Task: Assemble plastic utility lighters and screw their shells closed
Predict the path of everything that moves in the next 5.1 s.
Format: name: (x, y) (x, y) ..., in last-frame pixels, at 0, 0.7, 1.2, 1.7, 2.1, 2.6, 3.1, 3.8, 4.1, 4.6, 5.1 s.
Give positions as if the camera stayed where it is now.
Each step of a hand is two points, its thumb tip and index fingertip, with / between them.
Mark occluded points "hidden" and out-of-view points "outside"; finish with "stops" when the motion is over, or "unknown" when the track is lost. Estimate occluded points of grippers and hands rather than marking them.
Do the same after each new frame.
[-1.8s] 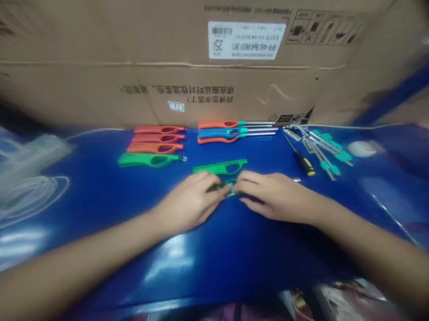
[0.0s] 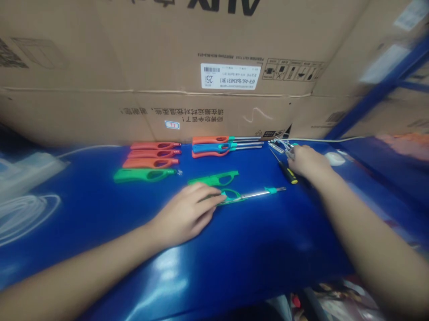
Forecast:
green lighter body with metal nozzle: (229, 198) (227, 197) (229, 198) (223, 199) (221, 201) (221, 202) (224, 201) stops
small clear lighter fuel tank: (276, 148) (268, 158) (257, 163) (220, 203) (207, 189) (209, 199) (211, 199) stops
left hand: (213, 208)/(228, 200) (213, 206)/(220, 196) (217, 208)/(223, 191) (218, 209)/(223, 197) (210, 194)/(212, 187) (213, 205)/(215, 201) stops
right hand: (288, 159)/(291, 155) (281, 157)/(276, 151) (261, 166)/(260, 163) (225, 207)/(220, 202) (230, 204)/(229, 203) (227, 200)/(233, 199) (230, 199)/(233, 201) stops

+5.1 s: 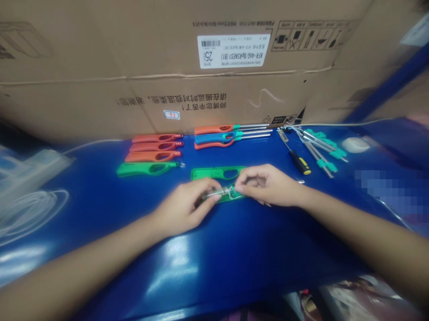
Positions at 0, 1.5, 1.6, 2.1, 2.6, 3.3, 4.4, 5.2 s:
left hand: (218, 199)/(222, 195) (218, 198)/(222, 195) (218, 198)/(221, 195) (219, 199)/(223, 192) (219, 196)/(225, 190) (219, 196)/(226, 189) (221, 195)/(226, 187) (220, 193)/(226, 185)

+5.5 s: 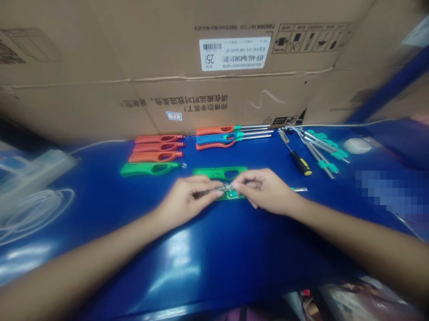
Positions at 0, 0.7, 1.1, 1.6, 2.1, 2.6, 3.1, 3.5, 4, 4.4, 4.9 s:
green lighter body with metal nozzle: (232, 194) (232, 194) (232, 195) (233, 194) (233, 194) (233, 194) (231, 194) (227, 193) (224, 198) stops
small clear lighter fuel tank: (214, 190) (215, 190) (215, 191) (216, 190) (216, 189) (215, 191) (206, 197) (205, 194) (204, 199) (205, 202) hidden
left hand: (221, 196)/(227, 187) (221, 194)/(226, 187) (221, 195)/(226, 188) (222, 195)/(227, 187) (221, 193)/(225, 185) (222, 195)/(226, 188) (211, 201)/(216, 191) (207, 196)/(211, 191) (209, 203)/(215, 198) (207, 207)/(214, 202) (209, 213)/(222, 201)
right hand: (232, 186)/(235, 193) (233, 186)/(235, 191) (232, 188)/(235, 192) (229, 188)/(236, 190) (232, 185)/(234, 189) (230, 189)/(234, 191) (241, 188)/(234, 186) (238, 198)/(229, 189) (238, 204)/(221, 194) (245, 207)/(223, 192) (242, 200)/(237, 199)

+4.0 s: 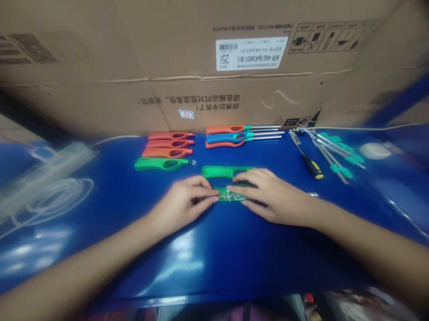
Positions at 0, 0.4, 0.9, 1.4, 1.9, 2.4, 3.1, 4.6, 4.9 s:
green lighter shell cover: (227, 172) (227, 172) (227, 172) (227, 172) (227, 172) (228, 172) (222, 188) (225, 195) (224, 194)
left hand: (217, 200)/(223, 195) (215, 203)/(222, 199) (217, 209)/(230, 199) (216, 207)/(231, 199) (216, 206)/(231, 200) (215, 205)/(232, 198) (201, 188)/(217, 177) (212, 207)/(218, 193) (210, 206)/(217, 191)
right hand: (246, 203)/(229, 191) (252, 206)/(231, 190) (251, 199)/(245, 197) (249, 198)/(247, 198) (251, 193)/(248, 200) (254, 180)/(239, 178) (248, 180)/(247, 180) (243, 202)/(239, 190) (246, 200)/(237, 189)

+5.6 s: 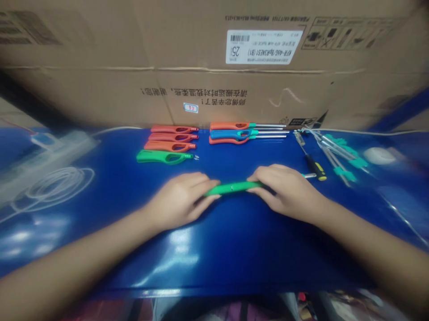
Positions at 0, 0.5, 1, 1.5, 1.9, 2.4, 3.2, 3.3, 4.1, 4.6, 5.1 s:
green lighter body with metal nozzle: (234, 189) (233, 194) (233, 191) (232, 183) (229, 178) (230, 176) (228, 183) (228, 185) (242, 183) (237, 182) (243, 183)
green lighter shell cover: (229, 187) (228, 192) (227, 190) (224, 182) (221, 177) (222, 177) (221, 182) (221, 184) (234, 183) (229, 180) (235, 182)
left hand: (216, 197)/(222, 185) (223, 204)/(223, 189) (223, 204)/(222, 191) (215, 194)/(216, 184) (210, 188)/(214, 178) (210, 188)/(214, 176) (221, 192)/(213, 200) (221, 194)/(214, 199) (216, 193)/(221, 180) (211, 188)/(217, 176) (217, 190)/(222, 176)
right hand: (250, 190)/(251, 187) (244, 202)/(238, 191) (245, 194)/(243, 186) (252, 182)/(254, 183) (257, 176)/(256, 161) (258, 175)/(259, 172) (254, 185)/(248, 182) (255, 185)/(248, 182) (263, 178)/(264, 176) (260, 183)/(259, 181) (286, 156)/(294, 158)

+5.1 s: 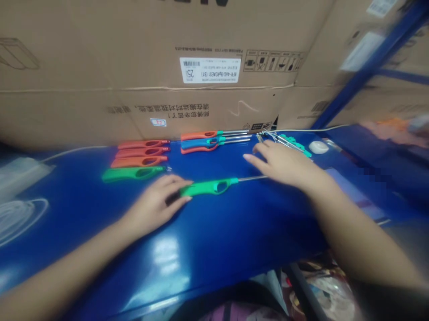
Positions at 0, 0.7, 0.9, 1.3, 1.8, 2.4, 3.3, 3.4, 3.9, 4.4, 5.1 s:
green lighter body with metal nozzle: (213, 187) (214, 188) (215, 189) (215, 191) (201, 197) (198, 199) (213, 200) stops
green lighter shell cover: (206, 187) (207, 189) (207, 189) (208, 192) (197, 197) (195, 200) (210, 200) stops
black and yellow screwdriver: (268, 160) (269, 156) (266, 150) (228, 157) (190, 182) (188, 184) (204, 164) (204, 168) (211, 172) (212, 171) (209, 171)
left hand: (190, 198)/(194, 184) (189, 199)/(196, 186) (189, 200)/(196, 186) (189, 205)/(200, 188) (190, 209)/(199, 194) (190, 210)/(199, 194) (199, 215)/(202, 199) (199, 214)/(202, 197) (195, 208)/(198, 202) (194, 206)/(196, 205) (194, 207)/(196, 207)
right hand: (246, 158)/(255, 159) (270, 165)/(270, 157) (263, 155)/(263, 148) (231, 161)/(228, 153) (201, 186)/(196, 175) (197, 186)/(193, 176) (226, 146)/(221, 154) (223, 151)/(219, 159) (222, 155)/(220, 165) stops

